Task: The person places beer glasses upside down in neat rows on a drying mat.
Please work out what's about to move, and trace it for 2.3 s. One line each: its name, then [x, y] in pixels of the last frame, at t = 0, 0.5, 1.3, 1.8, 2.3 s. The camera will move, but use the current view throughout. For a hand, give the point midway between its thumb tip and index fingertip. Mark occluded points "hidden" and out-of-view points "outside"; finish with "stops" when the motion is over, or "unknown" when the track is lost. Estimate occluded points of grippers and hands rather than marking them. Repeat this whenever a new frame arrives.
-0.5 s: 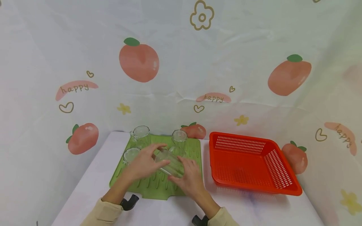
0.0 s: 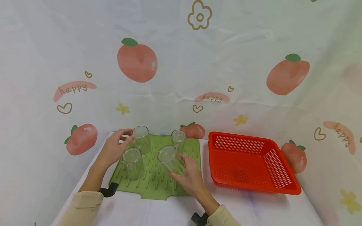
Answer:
clear beer glass: [172, 161] [175, 161] [175, 166] stops
left hand: [131, 134] [117, 145] [118, 160] stops

